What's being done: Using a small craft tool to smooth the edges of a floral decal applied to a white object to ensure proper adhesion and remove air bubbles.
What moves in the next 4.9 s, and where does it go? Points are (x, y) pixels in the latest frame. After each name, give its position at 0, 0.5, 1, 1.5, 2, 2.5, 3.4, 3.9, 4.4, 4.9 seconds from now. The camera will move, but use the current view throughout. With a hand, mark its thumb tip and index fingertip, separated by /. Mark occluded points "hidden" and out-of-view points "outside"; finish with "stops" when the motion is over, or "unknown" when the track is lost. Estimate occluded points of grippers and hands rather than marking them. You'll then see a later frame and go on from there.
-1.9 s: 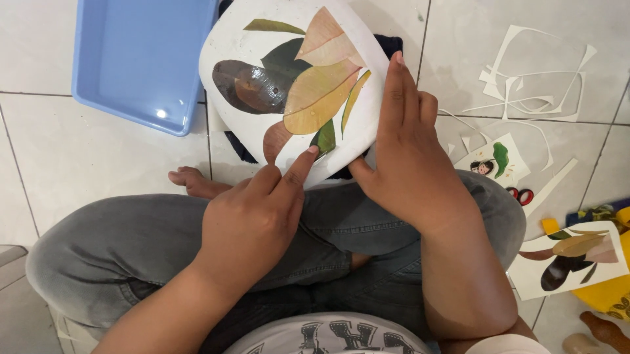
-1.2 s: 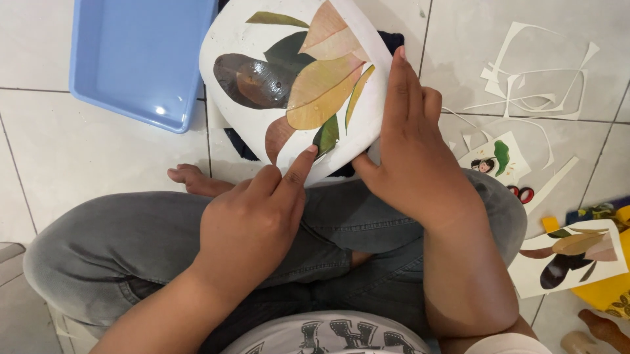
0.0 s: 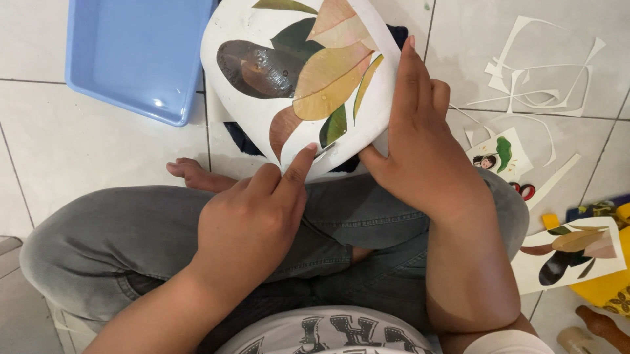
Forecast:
right hand: (362, 142)/(410, 51) (363, 143)/(408, 51) (382, 139)/(403, 56) (364, 134)/(406, 59) (357, 133)/(402, 60) (361, 127)/(399, 60) (358, 144)/(399, 62) (364, 139)/(399, 64) (360, 139)/(400, 63) (359, 140)/(400, 62)

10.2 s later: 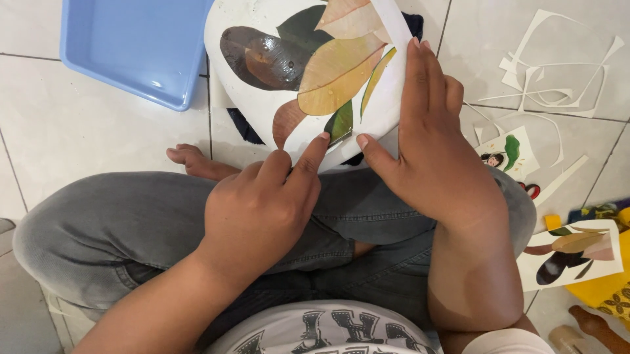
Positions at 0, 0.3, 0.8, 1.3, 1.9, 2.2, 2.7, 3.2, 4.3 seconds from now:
right hand: (367, 137)/(415, 52) (367, 138)/(414, 52) (367, 138)/(415, 53) (368, 138)/(415, 52) (361, 139)/(415, 51) (365, 138)/(414, 52) (361, 139)/(415, 51) (366, 129)/(413, 52) (358, 124)/(410, 51)

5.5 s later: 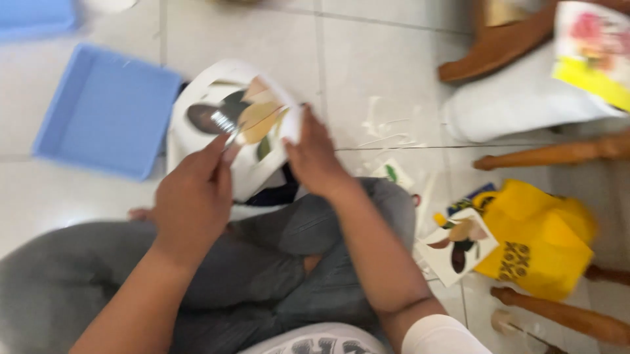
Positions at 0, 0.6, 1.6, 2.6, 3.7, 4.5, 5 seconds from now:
white pot with leaf decal: (236, 126) (232, 127) (239, 120) (256, 114) (250, 119) (242, 123) (239, 123)
thin metal craft tool: (231, 140) (225, 115) (210, 122) (233, 139) (191, 136) (236, 164) (245, 170)
left hand: (223, 163)/(223, 140) (225, 133)/(220, 135) (207, 138)/(210, 135) (253, 174)/(220, 155) (215, 176)/(189, 160) (225, 199)/(224, 162) (231, 198)/(232, 167)
right hand: (287, 144)/(305, 110) (270, 144)/(297, 111) (306, 137)/(311, 113) (323, 152)/(329, 124) (313, 110)/(325, 104) (271, 151)/(277, 68) (267, 155)/(272, 74)

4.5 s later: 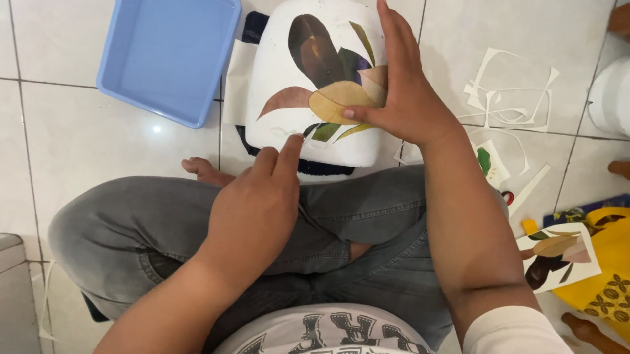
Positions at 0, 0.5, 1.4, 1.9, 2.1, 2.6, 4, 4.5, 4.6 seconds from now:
thin metal craft tool: (306, 140) (314, 147) (312, 148) (312, 150) (312, 151) (309, 152) (305, 157) stops
left hand: (286, 179)/(293, 136) (293, 178)/(300, 141) (296, 175)/(299, 140) (293, 181)/(298, 141) (294, 186)/(296, 145) (289, 187)/(294, 145) (285, 187)/(289, 150) stops
right hand: (344, 120)/(381, 9) (338, 124)/(371, 17) (334, 126)/(369, 21) (332, 125)/(370, 22) (333, 125)/(370, 23) (333, 126)/(370, 27) stops

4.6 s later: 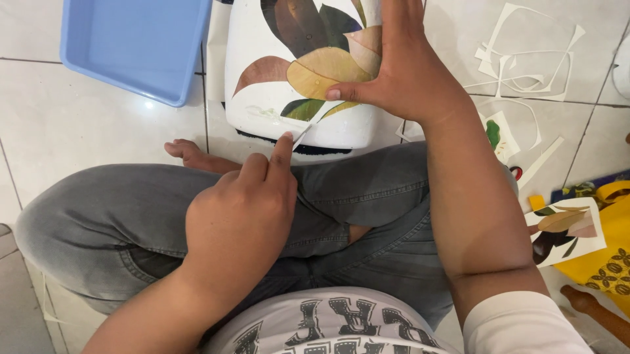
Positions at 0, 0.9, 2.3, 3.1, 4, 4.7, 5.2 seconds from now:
thin metal craft tool: (298, 138) (302, 126) (302, 121) (301, 122) (300, 125) stops
left hand: (278, 173)/(280, 132) (278, 156)/(286, 116) (281, 149)/(289, 112) (280, 148)/(287, 112) (278, 152)/(284, 113) (276, 156)/(282, 118) (274, 155)/(280, 120)
right hand: (330, 98)/outside (335, 96)/outside (331, 99)/(366, 4) (331, 99)/(362, 8) (332, 98)/(359, 23) (332, 99)/(359, 29) (333, 99)/(360, 32)

